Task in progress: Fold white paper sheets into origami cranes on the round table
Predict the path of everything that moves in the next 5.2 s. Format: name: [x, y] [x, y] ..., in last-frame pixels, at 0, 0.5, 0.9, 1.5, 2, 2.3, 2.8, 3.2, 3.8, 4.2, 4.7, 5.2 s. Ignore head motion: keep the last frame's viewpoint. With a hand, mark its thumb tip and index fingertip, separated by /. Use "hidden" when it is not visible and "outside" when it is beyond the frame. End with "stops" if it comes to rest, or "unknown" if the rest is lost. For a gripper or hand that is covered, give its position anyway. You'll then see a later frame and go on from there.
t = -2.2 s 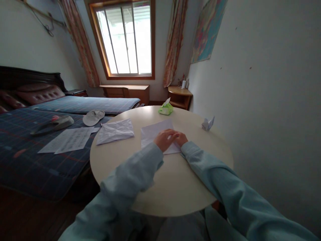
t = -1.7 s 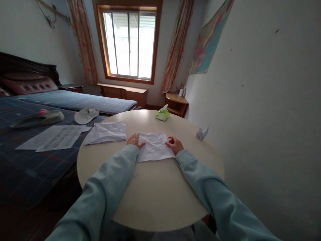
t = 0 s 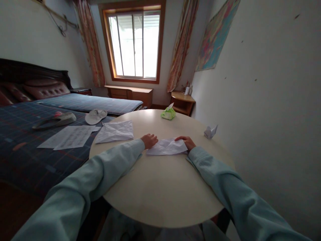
left hand: [157, 142]/[155, 143] [155, 145]/[155, 146] [154, 144]/[154, 147] [163, 145]/[165, 140] [163, 148]/[165, 143] [161, 147]/[165, 143] [163, 147]/[163, 141] [163, 147]/[163, 140] [162, 146]/[162, 139] [166, 147]/[165, 139] [166, 148]/[167, 141] unknown
right hand: [179, 142]/[176, 140] [180, 141]/[177, 141] [181, 141]/[177, 141] [180, 139]/[176, 139] [183, 135]/[179, 140] [175, 143]/[176, 138] [174, 145]/[175, 140] [175, 145]/[172, 143] [172, 144]/[171, 146] [170, 145]/[169, 144] stops

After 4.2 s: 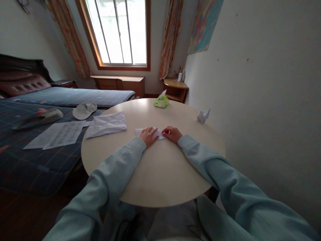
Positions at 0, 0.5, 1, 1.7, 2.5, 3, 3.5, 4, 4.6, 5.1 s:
white paper sheet: [158, 135] [159, 136] [159, 136] [159, 135] [158, 135] [154, 128] [160, 129] [163, 136] [156, 133] [161, 133]

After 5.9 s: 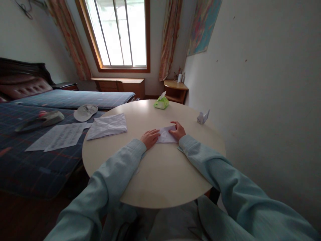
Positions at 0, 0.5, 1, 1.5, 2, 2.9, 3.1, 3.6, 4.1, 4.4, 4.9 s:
white paper sheet: [165, 135] [163, 131] [158, 133] [160, 135] [159, 134] [159, 133] [159, 132] [159, 134] stops
left hand: [157, 138]/[161, 135] [157, 137]/[159, 133] [155, 136]/[156, 132] [157, 137]/[159, 130] [159, 138]/[158, 130] [153, 135]/[158, 130] [153, 133]/[157, 128] [153, 134]/[157, 129] [153, 133]/[156, 129] stops
right hand: [169, 131]/[171, 123] [167, 134]/[167, 126] [164, 136]/[162, 135] [163, 136]/[163, 137] [163, 134]/[161, 133] [164, 133]/[162, 127] [164, 132]/[164, 122] [164, 133]/[164, 135] [164, 134]/[165, 136] [162, 138]/[161, 134] unknown

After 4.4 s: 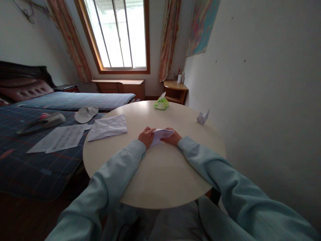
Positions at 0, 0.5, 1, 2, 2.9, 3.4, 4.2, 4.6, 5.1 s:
left hand: [153, 133]/[156, 129] [154, 132]/[155, 129] [152, 130]/[154, 127] [152, 134]/[154, 131] [151, 132]/[151, 133] [151, 133]/[151, 134] [152, 139]/[159, 133] [159, 146]/[158, 133] [156, 139]/[159, 134]

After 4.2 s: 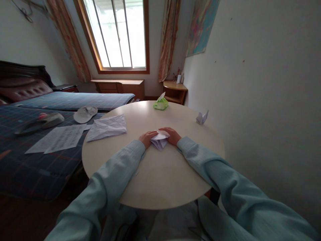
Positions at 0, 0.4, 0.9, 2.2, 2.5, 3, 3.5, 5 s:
white paper sheet: [160, 140] [159, 140] [159, 141] [160, 133] [157, 134] [154, 131] [157, 132] [157, 132]
left hand: [152, 139]/[158, 133] [158, 146]/[158, 133] [155, 139]/[158, 134] [161, 140]/[163, 136] [158, 137]/[160, 134] [153, 136]/[155, 125] [157, 141]/[161, 129] [160, 141]/[161, 129]
right hand: [167, 136]/[159, 131] [163, 140]/[157, 134] [161, 139]/[156, 135] [166, 130]/[168, 130] [169, 130]/[167, 127] [170, 133]/[160, 133] [164, 133]/[162, 132] [160, 135]/[158, 129]

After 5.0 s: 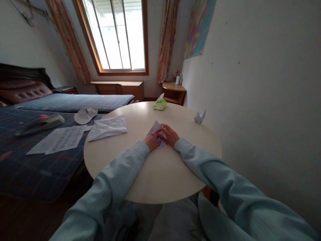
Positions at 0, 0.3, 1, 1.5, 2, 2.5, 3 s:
white paper sheet: [157, 133] [156, 134] [156, 138] stops
left hand: [160, 142]/[161, 130] [158, 139]/[159, 132] [159, 138]/[157, 136] [158, 137]/[157, 137] [158, 137]/[157, 137] [157, 135]/[155, 134] [157, 137]/[157, 136]
right hand: [160, 136]/[158, 130] [160, 137]/[162, 122] [158, 142]/[158, 131] stops

